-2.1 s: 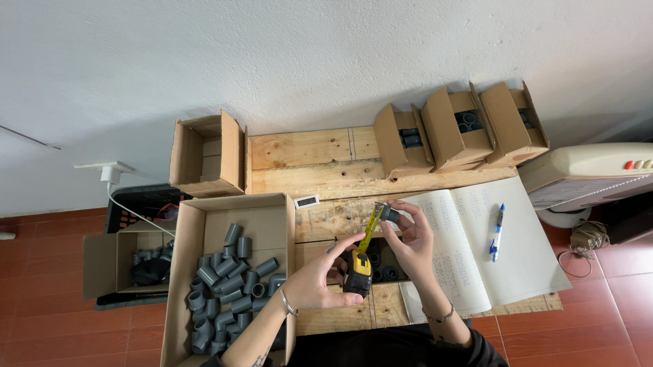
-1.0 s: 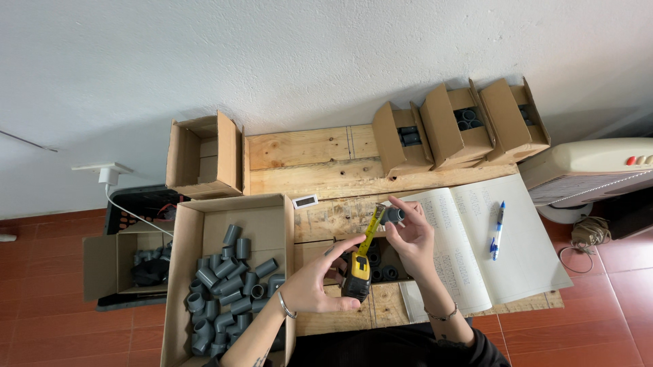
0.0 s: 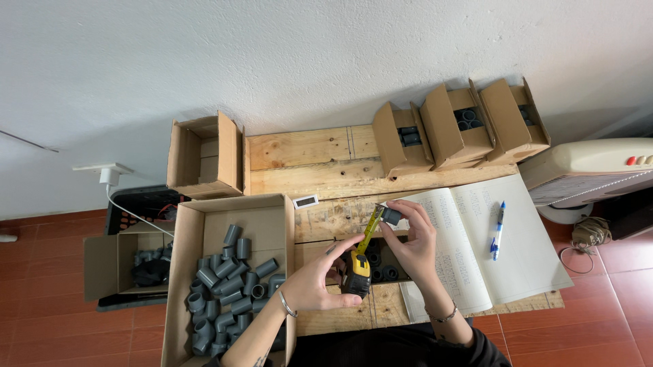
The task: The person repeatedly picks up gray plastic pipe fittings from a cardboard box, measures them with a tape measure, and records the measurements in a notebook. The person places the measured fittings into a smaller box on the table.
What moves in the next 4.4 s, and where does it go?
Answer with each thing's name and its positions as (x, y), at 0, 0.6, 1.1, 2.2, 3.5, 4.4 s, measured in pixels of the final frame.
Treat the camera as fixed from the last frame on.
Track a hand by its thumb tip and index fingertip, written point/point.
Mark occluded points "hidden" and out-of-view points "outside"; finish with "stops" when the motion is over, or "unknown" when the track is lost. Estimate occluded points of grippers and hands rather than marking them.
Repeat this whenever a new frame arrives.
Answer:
yellow and black tape measure: (357, 274) (357, 274) (347, 261) (321, 251) stops
blue and white pen: (498, 230) (498, 230) (498, 230) (498, 230) (499, 226) (525, 219)
gray plastic pipe fitting: (390, 215) (390, 215) (387, 214) (388, 254) stops
left hand: (360, 300)/(365, 237) (360, 300)/(365, 237) (350, 292)/(351, 228) (321, 247)/(331, 224) (368, 279)/(367, 239) (371, 275)/(371, 231)
right hand: (382, 222)/(388, 205) (382, 222)/(388, 205) (382, 222)/(390, 208) (392, 259)/(385, 251) (512, 221)/(503, 208) (498, 215)/(495, 215)

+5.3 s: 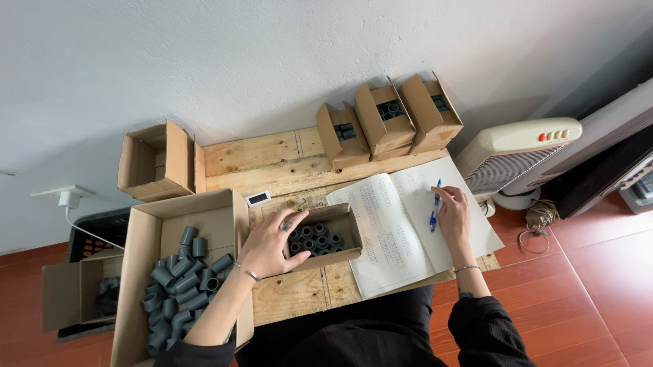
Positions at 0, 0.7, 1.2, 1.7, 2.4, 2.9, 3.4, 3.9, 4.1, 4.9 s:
yellow and black tape measure: (270, 238) (270, 238) (270, 238) (270, 238) (270, 238) (270, 221) (281, 245) stops
left hand: (307, 255)/(308, 211) (292, 240)/(293, 214) (205, 326)/(208, 313) (199, 337)/(199, 326) (269, 220)/(275, 208) (269, 241)/(268, 208) (283, 263)/(293, 220) stops
right hand: (447, 199)/(433, 188) (434, 199)/(420, 185) (369, 204)/(356, 201) (362, 205)/(348, 204) (302, 209)/(302, 188) (312, 200)/(315, 185) stops

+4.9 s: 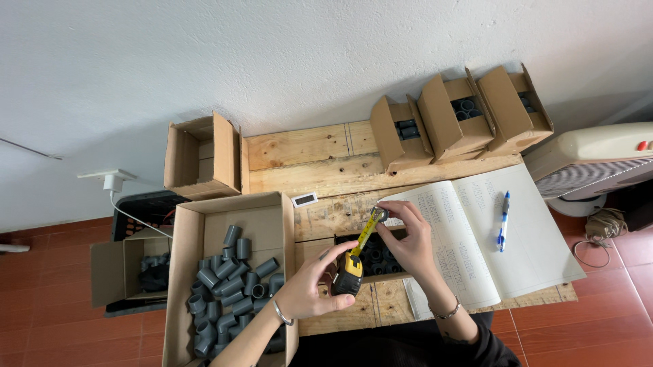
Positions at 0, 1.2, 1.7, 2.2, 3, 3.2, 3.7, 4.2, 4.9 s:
left hand: (354, 297)/(360, 244) (357, 299)/(358, 241) (356, 299)/(358, 241) (357, 306)/(358, 243) stops
right hand: (380, 223)/(378, 206) (379, 223)/(380, 204) (378, 223)/(379, 204) (386, 221)/(395, 209) (392, 219)/(383, 211) (393, 219)/(384, 212) (393, 220)/(385, 211) (393, 219)/(384, 212) (380, 227)/(388, 208)

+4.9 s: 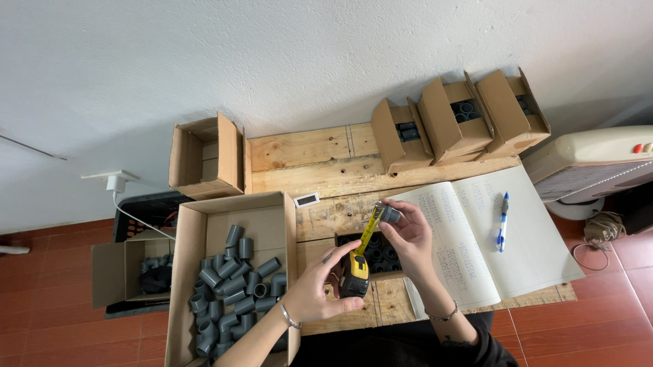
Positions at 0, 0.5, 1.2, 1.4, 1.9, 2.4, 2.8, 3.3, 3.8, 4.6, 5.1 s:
yellow and black tape measure: (354, 275) (354, 274) (354, 274) (354, 274) (354, 277) (356, 274) (355, 274) (355, 274) (356, 275) (325, 229) (320, 225)
gray plastic pipe fitting: (389, 214) (387, 216) (387, 216) (387, 216) (387, 215) (391, 216) (390, 217) (391, 217) (392, 217) (392, 237) (393, 235)
left hand: (363, 303)/(362, 242) (363, 301)/(361, 241) (362, 301)/(361, 240) (362, 301)/(361, 241) (362, 304)/(361, 244) (364, 303)/(364, 242) (363, 302)/(363, 241) (363, 301)/(363, 241) (363, 303)/(364, 242) (320, 241)/(325, 213) (339, 243)/(341, 226)
right hand: (382, 225)/(390, 206) (380, 227)/(389, 210) (380, 228)/(389, 211) (381, 228)/(389, 209) (379, 225)/(389, 207) (383, 223)/(390, 208) (383, 224)/(390, 209) (383, 223)/(391, 208) (383, 224)/(394, 208) (398, 243)/(397, 228) (398, 243)/(400, 239)

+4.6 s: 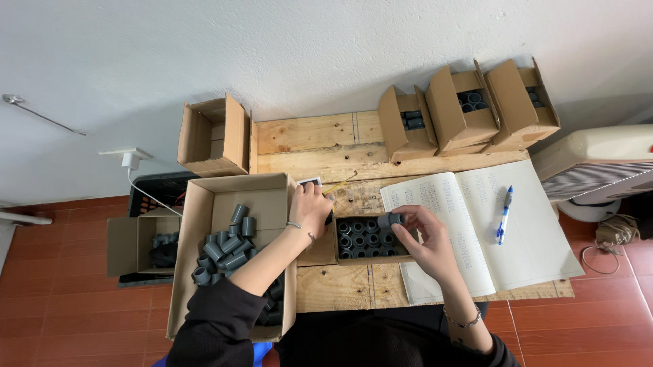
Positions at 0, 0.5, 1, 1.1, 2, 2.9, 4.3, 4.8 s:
blue and white pen: (504, 215) (504, 215) (504, 215) (504, 215) (505, 215) (526, 207) (508, 226) (516, 223)
left hand: (321, 224)/(327, 197) (337, 224)/(340, 208) (345, 240)/(347, 223) (345, 240)/(346, 222) (348, 239)/(351, 216) (350, 242)/(351, 213) (346, 239)/(348, 213) (240, 280)/(238, 284)
right hand: (394, 226)/(394, 211) (395, 228)/(398, 224) (399, 228)/(398, 232) (400, 231)/(400, 234) (506, 201)/(510, 189) (507, 201)/(502, 202) (525, 214)/(506, 198) (413, 214)/(395, 213)

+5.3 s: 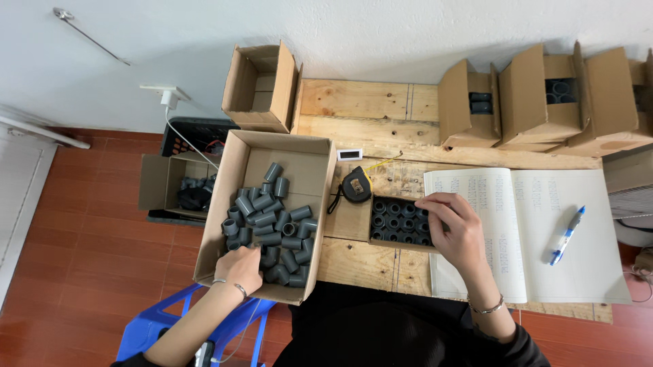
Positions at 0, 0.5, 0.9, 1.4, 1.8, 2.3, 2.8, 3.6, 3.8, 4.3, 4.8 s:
yellow and black tape measure: (356, 186) (356, 186) (363, 188) (366, 163) (388, 228) (387, 232) stops
gray plastic pipe fitting: hidden (382, 209) (435, 183) (432, 190) (440, 186) stops
left hand: (258, 272)/(255, 259) (365, 222)/(368, 220) (360, 186)/(371, 169) (356, 184)/(374, 156) (388, 256)/(406, 205) (384, 252)/(407, 205) (383, 252)/(407, 203) (386, 254)/(408, 203) stops
right hand: (432, 206)/(417, 207) (383, 220)/(382, 195) (430, 193)/(442, 177) (426, 197)/(437, 182) (432, 193)/(444, 176) stops

